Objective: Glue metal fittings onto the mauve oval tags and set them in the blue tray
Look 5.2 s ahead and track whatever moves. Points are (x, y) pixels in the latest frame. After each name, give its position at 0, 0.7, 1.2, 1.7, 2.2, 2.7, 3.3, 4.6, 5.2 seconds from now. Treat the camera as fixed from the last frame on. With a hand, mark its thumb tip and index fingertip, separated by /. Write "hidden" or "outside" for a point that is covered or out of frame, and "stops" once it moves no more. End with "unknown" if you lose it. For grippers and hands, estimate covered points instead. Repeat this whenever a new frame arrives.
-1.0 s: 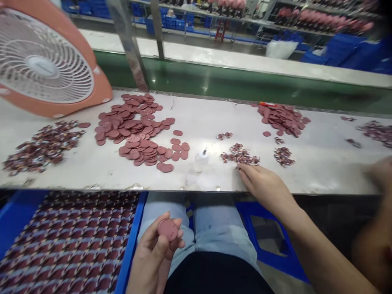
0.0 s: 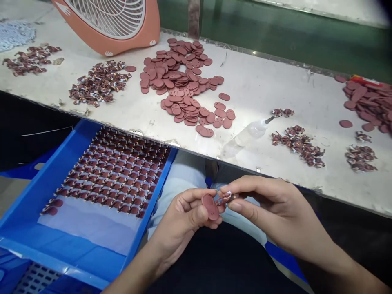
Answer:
mauve oval tag: (211, 207) (210, 206) (209, 206) (207, 207) (206, 216) (203, 212) (202, 217) (178, 195) (172, 168)
small metal fitting: (225, 197) (219, 203) (217, 205) (213, 207) (218, 234) (213, 231) (208, 232) (181, 198) (165, 179)
left hand: (209, 207)/(216, 195) (209, 205)/(216, 198) (207, 203)/(215, 198) (203, 205)/(211, 199) (206, 228)/(211, 206) (202, 225)/(209, 202) (200, 223)/(211, 204) (177, 196)/(192, 186) (165, 189)/(167, 185)
right hand: (228, 204)/(222, 197) (223, 211)/(220, 208) (221, 212)/(216, 210) (221, 212)/(212, 210) (228, 241)/(212, 234) (226, 234)/(203, 224) (224, 236)/(207, 234) (189, 200)/(182, 204) (180, 184)/(172, 177)

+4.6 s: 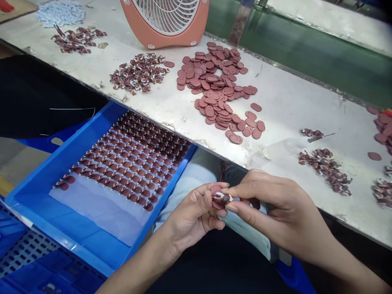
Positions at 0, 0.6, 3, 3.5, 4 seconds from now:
mauve oval tag: (217, 194) (210, 167) hidden (79, 177) (79, 177)
small metal fitting: (223, 198) (203, 176) hidden (72, 173) (72, 173)
clear glue bottle with needle tip: (283, 149) (283, 149) (283, 149) (282, 147) (276, 181)
left hand: (214, 195)/(225, 188) (204, 186)/(199, 182) (72, 152)/(61, 146) (236, 162)/(240, 141) (239, 190)/(258, 191)
right hand: (230, 201)/(224, 204) (214, 184)/(211, 176) unknown

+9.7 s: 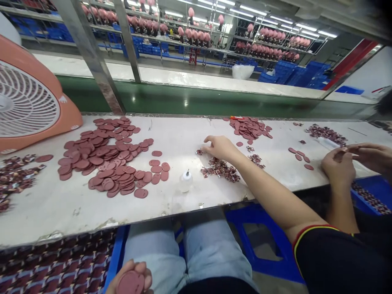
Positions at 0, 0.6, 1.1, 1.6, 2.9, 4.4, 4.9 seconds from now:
mauve oval tag: hidden hidden (142, 282) outside outside outside outside
small metal fitting: (200, 152) (213, 152) (214, 196) (148, 283) outside hidden outside
right hand: (204, 145)/(206, 142) (206, 155)/(206, 151) (216, 194)/(210, 182) (156, 286)/(145, 271) outside unknown

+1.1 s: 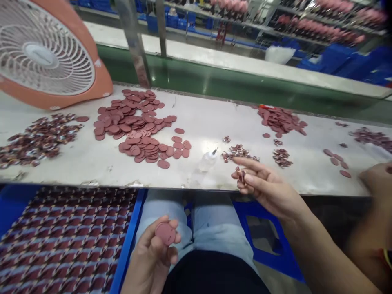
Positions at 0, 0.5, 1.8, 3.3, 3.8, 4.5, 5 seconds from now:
mauve oval tag: (165, 234) (164, 256) (166, 254) (170, 275) (167, 257) (178, 283) (168, 250)
small metal fitting: (241, 176) (176, 234) (162, 253) hidden (159, 274) outside (162, 262)
left hand: (163, 230)/(164, 217) (154, 258)/(168, 236) (150, 257)/(175, 251) (167, 287)/(164, 261) (155, 261)/(171, 245) outside/(175, 266) (157, 251)/(176, 242)
right hand: (244, 175)/(235, 163) (181, 238)/(172, 225) (168, 259)/(162, 259) unknown

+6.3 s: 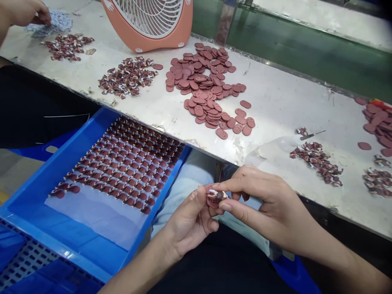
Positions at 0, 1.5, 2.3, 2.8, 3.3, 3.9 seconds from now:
mauve oval tag: (213, 198) (54, 204) (62, 201) stops
small metal fitting: (217, 195) (41, 206) (48, 201) (57, 194) stops
mauve oval tag: (222, 134) (222, 134) (222, 134) (224, 155) (227, 182) (221, 204)
clear glue bottle with needle tip: (276, 147) hidden hidden (276, 147) (262, 181) (247, 190)
left hand: (203, 187)/(215, 197) (58, 203)/(51, 200) (62, 191)/(52, 197) (227, 160)/(227, 135) (219, 190)/(231, 196) (215, 211)/(220, 185)

